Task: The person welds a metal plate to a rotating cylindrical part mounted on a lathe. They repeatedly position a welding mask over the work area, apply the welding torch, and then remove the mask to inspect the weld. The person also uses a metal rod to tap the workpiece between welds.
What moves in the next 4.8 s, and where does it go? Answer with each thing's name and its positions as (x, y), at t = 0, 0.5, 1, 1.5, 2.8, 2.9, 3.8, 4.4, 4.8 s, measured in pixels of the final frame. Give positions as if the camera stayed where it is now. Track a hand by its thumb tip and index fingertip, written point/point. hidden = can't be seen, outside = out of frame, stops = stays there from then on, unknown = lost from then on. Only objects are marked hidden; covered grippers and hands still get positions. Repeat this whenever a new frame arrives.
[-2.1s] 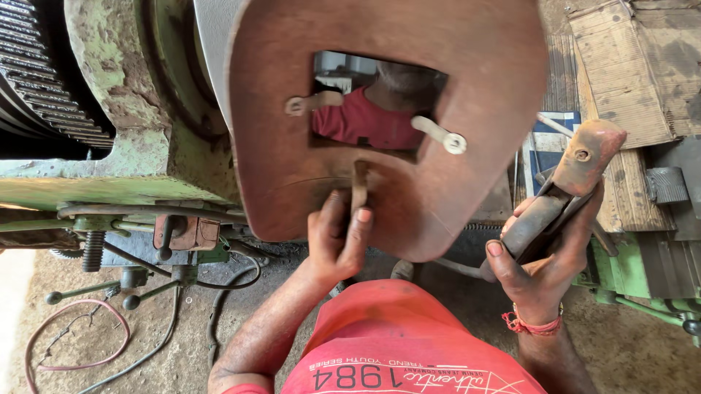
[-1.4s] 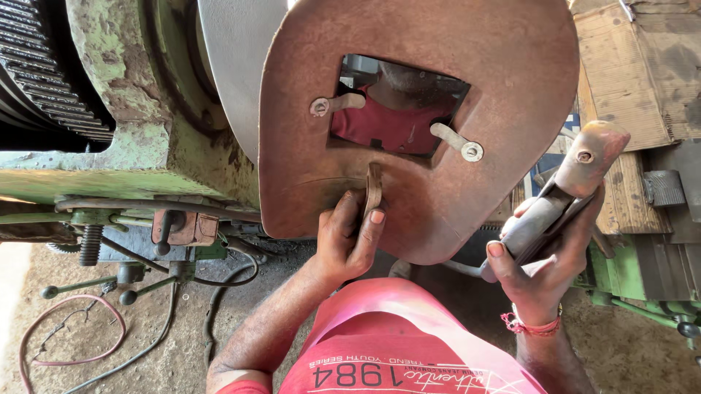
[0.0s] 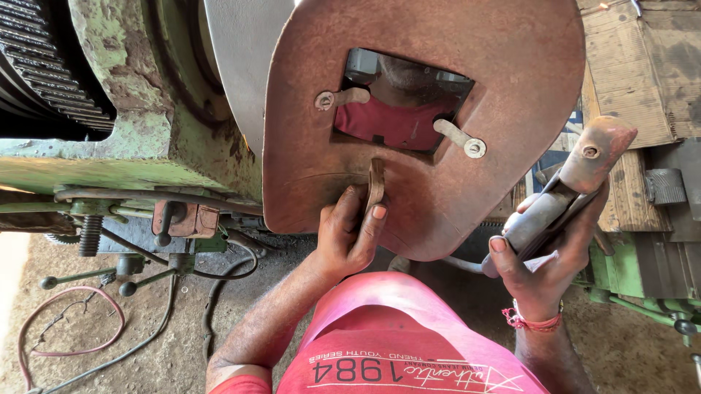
brown handheld welding mask: (411, 118) (412, 120) (414, 124) (416, 127) (420, 134) (420, 134) (421, 138) (420, 140) (424, 148)
welding electrode holder with electrode: (562, 195) (564, 197) (563, 200) (565, 201) (569, 209) (569, 209) (569, 212) (568, 213) (574, 223)
left hand: (380, 207)/(381, 199) (381, 210)/(379, 204) (383, 212)/(382, 203) (383, 213)/(382, 205) (387, 221)/(387, 210) (388, 221)/(387, 210) (387, 224)/(385, 214) (387, 226)/(385, 218) (389, 234)/(387, 223)
right hand: (494, 238)/(603, 178) (495, 236)/(601, 185) (494, 238)/(605, 182) (498, 240)/(607, 188) (500, 250)/(609, 197) (503, 252)/(610, 197) (503, 255)/(613, 202) (500, 252)/(610, 203) (503, 263)/(617, 208)

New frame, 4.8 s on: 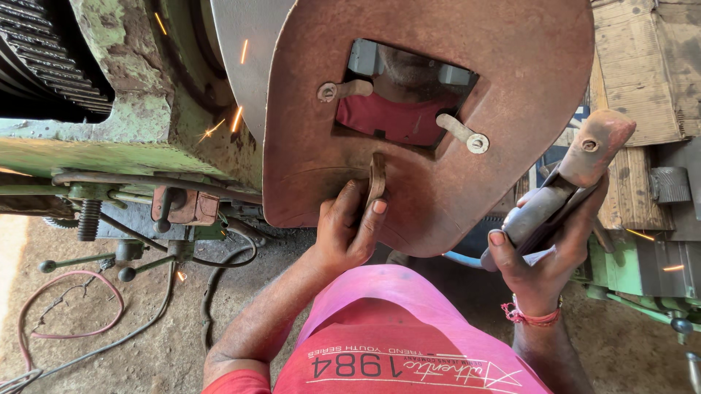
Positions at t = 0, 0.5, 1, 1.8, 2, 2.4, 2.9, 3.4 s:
brown handheld welding mask: (414, 112) (415, 112) (417, 112) (397, 119) (437, 162) (462, 174) (464, 167) (463, 168)
welding electrode holder with electrode: (560, 188) (561, 188) (557, 189) (635, 223) (641, 281) (638, 294) (648, 281) (623, 242)
left hand: (381, 202)/(380, 192) (382, 202)/(381, 194) (382, 203)/(381, 194) (382, 204)/(366, 207) (418, 205)/(405, 204) (463, 186)/(450, 187) (470, 179)/(455, 176) (312, 106)/(263, 81)
right hand: (491, 228)/(601, 174) (495, 231)/(602, 176) (493, 233)/(599, 177) (550, 249)/(660, 223) (592, 290)/(668, 272) (596, 305)/(626, 280) (590, 299)/(668, 278) (578, 261)/(653, 244)

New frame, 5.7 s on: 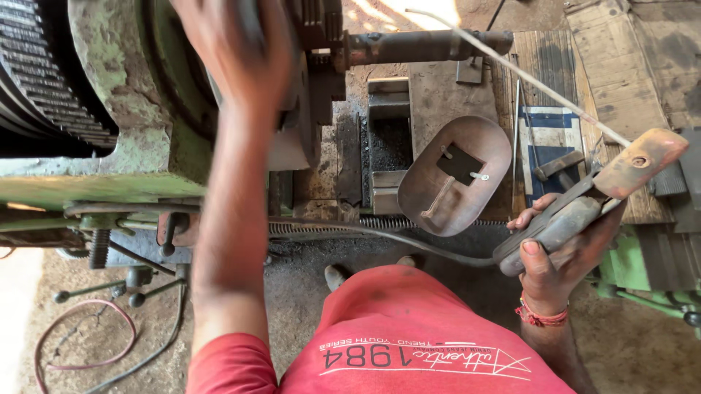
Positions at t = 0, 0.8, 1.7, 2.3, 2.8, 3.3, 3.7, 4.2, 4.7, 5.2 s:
welding electrode holder with electrode: (592, 202) (541, 233) outside outside outside outside outside outside (299, 2) outside
thin gray spare welding rod: (516, 148) (516, 148) (522, 157) (531, 146) (612, 145) (557, 89) (537, 80) (529, 91) (604, 97) (535, 143)
right hand: (527, 240)/(616, 195) (519, 293)/(581, 212) (514, 190)/(513, 179) (529, 176)/(523, 183) (586, 147)/(561, 145) (524, 78)/(552, 76) (450, 34)/(452, 40) (439, 44)/(445, 51) (566, 84)/(575, 80) (535, 159)/(540, 152)

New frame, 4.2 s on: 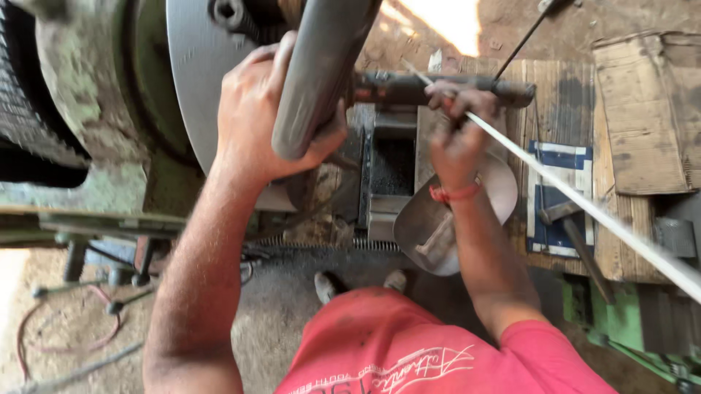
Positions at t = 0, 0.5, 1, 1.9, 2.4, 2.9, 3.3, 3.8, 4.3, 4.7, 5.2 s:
brown handheld welding mask: (440, 222) (440, 222) (440, 222) (440, 222) (440, 222) (464, 214) (441, 228) (241, 182) (216, 171) (369, 180) (417, 197)
welding electrode holder with electrode: (325, 60) (312, 67) (319, 47) (585, 250) (653, 349) (631, 347) (665, 343) (570, 273) (552, 264) (549, 260) (560, 275)
thin gray spare welding rod: (559, 184) (637, 189) (550, 192) (622, 256) (622, 256) (622, 256) (622, 256) (622, 256) (622, 256) hidden hidden
left hand: (334, 105)/(313, 44) (333, 107)/(324, 91) (339, 110)/(322, 90) (456, 267)/(483, 218) (496, 262)/(501, 235) (474, 217)/(454, 216) (409, 255)/(404, 247) (270, 285)/(290, 270) (254, 269)/(280, 246) (338, 278)/(339, 283) (367, 291)/(366, 283)
right hand: (464, 108)/(469, 119) (596, 163)/(607, 161) (548, 207)/(553, 201) (493, 307)/(542, 217) (577, 355)/(624, 314) (566, 363)/(663, 325) (629, 349)/outside (501, 303)/(634, 263) (488, 299)/(610, 252) (483, 297)/(607, 250) (480, 304)/(609, 254)

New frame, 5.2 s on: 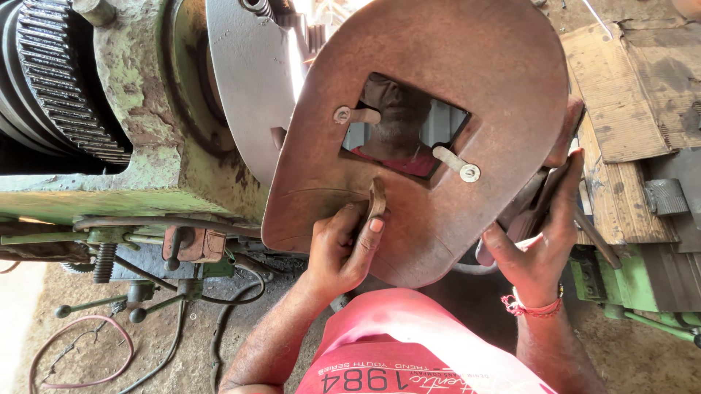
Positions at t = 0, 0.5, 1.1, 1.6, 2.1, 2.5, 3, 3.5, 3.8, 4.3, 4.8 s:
brown handheld welding mask: (414, 137) (406, 140) (406, 142) (403, 143) (402, 145) (402, 146) (402, 148) (403, 152) stops
welding electrode holder with electrode: (542, 184) (539, 182) (535, 182) (535, 183) (531, 185) (531, 184) (531, 186) (530, 188) stops
left hand: (378, 222)/(377, 220) (374, 222)/(377, 214) (374, 222)/(377, 216) (372, 223)/(372, 222) (371, 225)/(372, 221) (370, 225)/(372, 221) (370, 226)/(372, 220) (371, 229)/(372, 223) stops
right hand: (479, 222)/(580, 162) (478, 220)/(580, 162) (476, 221)/(579, 164) (477, 221)/(580, 165) (475, 224)/(574, 166) (476, 223)/(577, 167) (475, 225)/(576, 169) (473, 228)/(573, 171) stops

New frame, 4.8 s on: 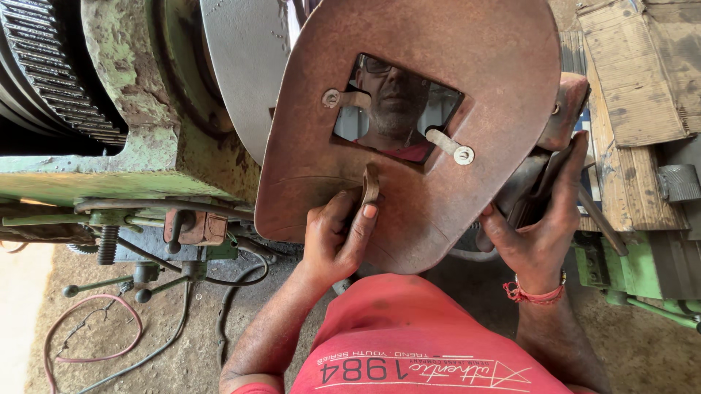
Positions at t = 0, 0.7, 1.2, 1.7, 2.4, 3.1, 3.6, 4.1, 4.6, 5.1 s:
brown handheld welding mask: (404, 125) (406, 129) (408, 132) (408, 132) (409, 134) (413, 141) (415, 145) stops
welding electrode holder with electrode: (538, 163) (540, 168) (543, 170) (542, 170) (544, 172) (547, 181) (550, 184) (549, 187) (549, 184) (553, 188)
left hand: (372, 208)/(374, 200) (372, 213)/(370, 212) (374, 216)/(376, 209) (376, 215)/(378, 208) (376, 217)/(377, 213) (378, 226)/(380, 219) stops
right hand: (479, 205)/(584, 144) (482, 210)/(585, 147) (484, 213)/(591, 152) (481, 213)/(588, 151) (484, 213)/(590, 152) (486, 221)/(589, 158) (491, 225)/(593, 163) (483, 224)/(594, 165) (488, 226)/(592, 164) (492, 226)/(607, 178)

